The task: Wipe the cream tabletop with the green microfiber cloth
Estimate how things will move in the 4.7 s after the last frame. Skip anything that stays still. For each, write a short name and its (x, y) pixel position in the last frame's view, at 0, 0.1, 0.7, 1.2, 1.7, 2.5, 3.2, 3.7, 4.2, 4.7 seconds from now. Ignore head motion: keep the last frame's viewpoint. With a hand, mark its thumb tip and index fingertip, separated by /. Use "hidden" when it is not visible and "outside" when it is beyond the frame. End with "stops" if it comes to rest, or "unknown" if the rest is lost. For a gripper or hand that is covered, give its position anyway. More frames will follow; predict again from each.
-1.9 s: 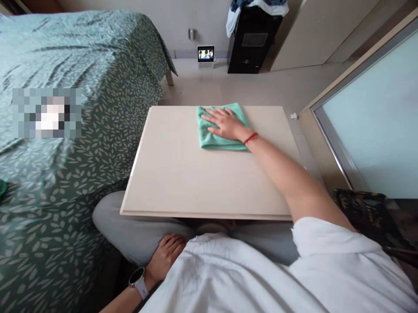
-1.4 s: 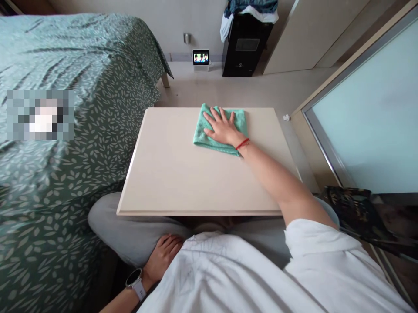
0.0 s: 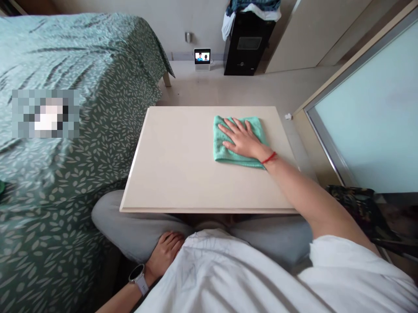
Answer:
green microfiber cloth: (240, 142) (242, 159) (252, 150) (253, 121) (269, 191) (263, 122) (284, 196) (267, 128) (270, 128) (288, 193)
right hand: (223, 142)/(216, 125) (225, 163)/(216, 145) (234, 149)/(226, 135) (238, 116)/(237, 105) (249, 194)/(238, 172) (254, 112)/(252, 103) (272, 196)/(264, 174) (259, 119)/(263, 108) (267, 117)/(277, 109) (287, 177)/(299, 163)

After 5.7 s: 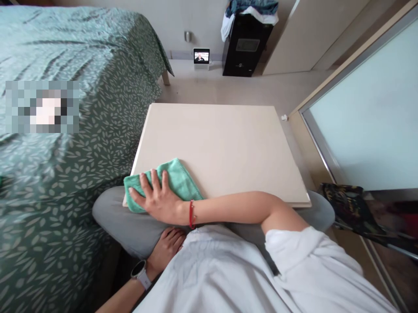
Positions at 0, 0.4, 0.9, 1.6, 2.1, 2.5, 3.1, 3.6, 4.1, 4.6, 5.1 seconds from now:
green microfiber cloth: (162, 186) (145, 178) (158, 122) (160, 163) (173, 158) (186, 118) (186, 153) (193, 158) (193, 117) (200, 165) (209, 141)
right hand: (146, 198)/(131, 188) (114, 185)/(128, 173) (137, 118)/(141, 114) (143, 173)/(129, 160) (160, 167)/(144, 159) (172, 109)/(174, 103) (169, 163)/(157, 145) (175, 165)/(162, 151) (178, 110)/(178, 98) (177, 183)/(169, 159) (187, 146)/(188, 127)

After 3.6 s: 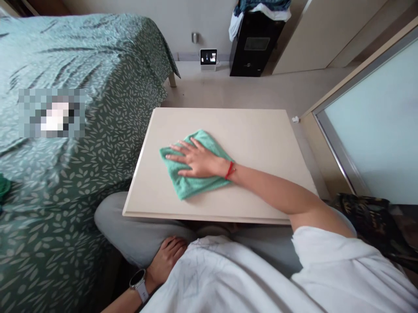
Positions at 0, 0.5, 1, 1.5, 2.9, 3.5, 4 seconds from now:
green microfiber cloth: (195, 164) (197, 121) (203, 173) (212, 147) (229, 174) (237, 126) (248, 199)
right hand: (176, 172)/(164, 157) (181, 114)/(182, 101) (179, 192)/(171, 165) (190, 152)/(191, 132) (208, 185)/(198, 162) (218, 126)/(221, 110) (223, 217)/(213, 185)

